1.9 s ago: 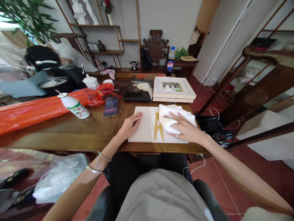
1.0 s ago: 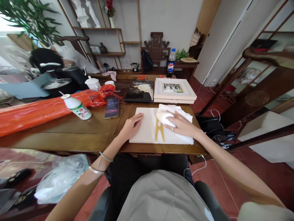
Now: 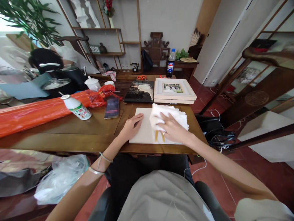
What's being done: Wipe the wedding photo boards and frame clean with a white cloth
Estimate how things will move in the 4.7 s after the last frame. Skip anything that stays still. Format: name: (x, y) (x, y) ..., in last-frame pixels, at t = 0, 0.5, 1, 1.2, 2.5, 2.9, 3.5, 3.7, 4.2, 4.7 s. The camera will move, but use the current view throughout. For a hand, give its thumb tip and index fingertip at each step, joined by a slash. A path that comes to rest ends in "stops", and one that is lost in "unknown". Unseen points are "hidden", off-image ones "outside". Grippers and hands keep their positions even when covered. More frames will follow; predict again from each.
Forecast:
white cloth: (168, 118) (164, 121) (154, 133) (161, 123) (162, 114) (184, 126) (177, 114) (179, 123) (176, 117) (173, 128)
right hand: (161, 130)/(155, 127) (157, 130)/(150, 125) (139, 151)/(139, 146) (144, 133)/(143, 128) (157, 110)/(151, 108) (183, 132)/(173, 127) (170, 124)/(167, 122) (178, 138)/(171, 139) (171, 125)/(169, 127) (167, 138)/(164, 140)

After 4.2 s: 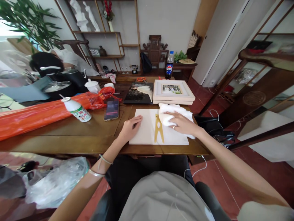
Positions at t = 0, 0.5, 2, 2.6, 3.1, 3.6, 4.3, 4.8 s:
white cloth: (175, 117) (172, 129) (178, 125) (179, 123) (180, 131) (181, 141) (181, 119) (180, 125)
white wedding photo board with couple close-up: (158, 126) (158, 127) (158, 126) (158, 121) (158, 115) (159, 110) (136, 131) (130, 137)
left hand: (141, 122)/(145, 119) (141, 123)/(145, 120) (135, 115)/(133, 112) (130, 105)/(131, 104) (150, 112)/(146, 102) unknown
right hand: (171, 125)/(169, 127) (167, 139)/(164, 141) (166, 148)/(168, 139) (176, 138)/(175, 141) unknown

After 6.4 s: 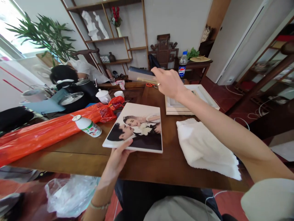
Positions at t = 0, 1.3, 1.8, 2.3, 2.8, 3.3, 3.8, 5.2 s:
white cloth: (206, 148) (206, 148) (206, 148) (206, 148) (206, 148) (206, 148) (206, 148) (203, 138)
white wedding photo board with couple close-up: (138, 126) (149, 103) stops
black wedding photo board with bride in long gown: (145, 76) hidden hidden hidden (208, 122) (211, 123) (213, 126) hidden
left hand: (132, 139)/(130, 131) (147, 107)/(145, 105) (149, 110)/(146, 108) (147, 113)/(147, 114) (148, 114)/(149, 114) (149, 114)/(149, 114) (153, 116)/(152, 117) unknown

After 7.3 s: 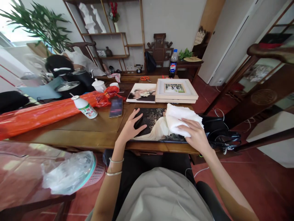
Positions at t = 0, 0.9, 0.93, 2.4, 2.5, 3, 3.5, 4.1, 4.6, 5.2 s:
white cloth: (182, 120) (182, 120) (182, 120) (172, 129) (168, 133) (175, 122) (180, 114) (171, 114) (165, 121) (156, 129)
left hand: (146, 124)/(145, 114) (143, 120)/(144, 118) (143, 120)/(144, 118) (141, 119)/(144, 115) stops
right hand: (190, 134)/(178, 128) (191, 129)/(179, 127) (191, 130)/(179, 127) (173, 147)/(163, 145) (173, 154)/(162, 152) (174, 138)/(166, 136) (176, 123)/(173, 121) (165, 121)/(162, 118) (158, 135)/(155, 130) (144, 146)/(143, 142)

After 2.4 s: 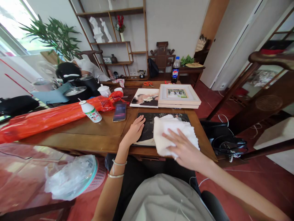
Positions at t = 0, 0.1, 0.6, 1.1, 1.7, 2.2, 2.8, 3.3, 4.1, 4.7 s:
white cloth: (175, 134) (171, 139) (177, 128) (183, 119) (174, 120) (168, 126) (159, 134) (158, 139) (152, 116) (171, 131)
right hand: (176, 153)/(166, 150) (176, 160)/(165, 157) (177, 144)/(169, 142) (179, 128)/(176, 126) (167, 126)/(164, 123) (161, 140)/(157, 135) (147, 151)/(146, 147) (148, 159)/(144, 154) (145, 112)/(143, 110) (177, 147)/(165, 146)

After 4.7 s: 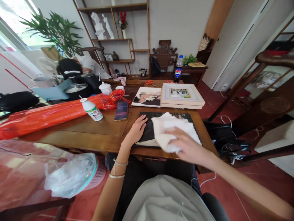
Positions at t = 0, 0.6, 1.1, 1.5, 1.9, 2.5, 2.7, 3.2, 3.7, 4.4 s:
white cloth: (174, 131) (165, 120) (172, 122) (168, 133) (178, 120) (180, 122) (186, 119) (182, 124) (186, 131) (186, 125)
right hand: (180, 148)/(167, 147) (162, 131)/(152, 127) (173, 132)/(162, 128) (170, 153)/(158, 149) (180, 130)/(171, 127) (187, 133)/(176, 134) (190, 130)/(179, 129) (180, 136)/(173, 132) (192, 151)/(182, 152) (188, 138)/(180, 137)

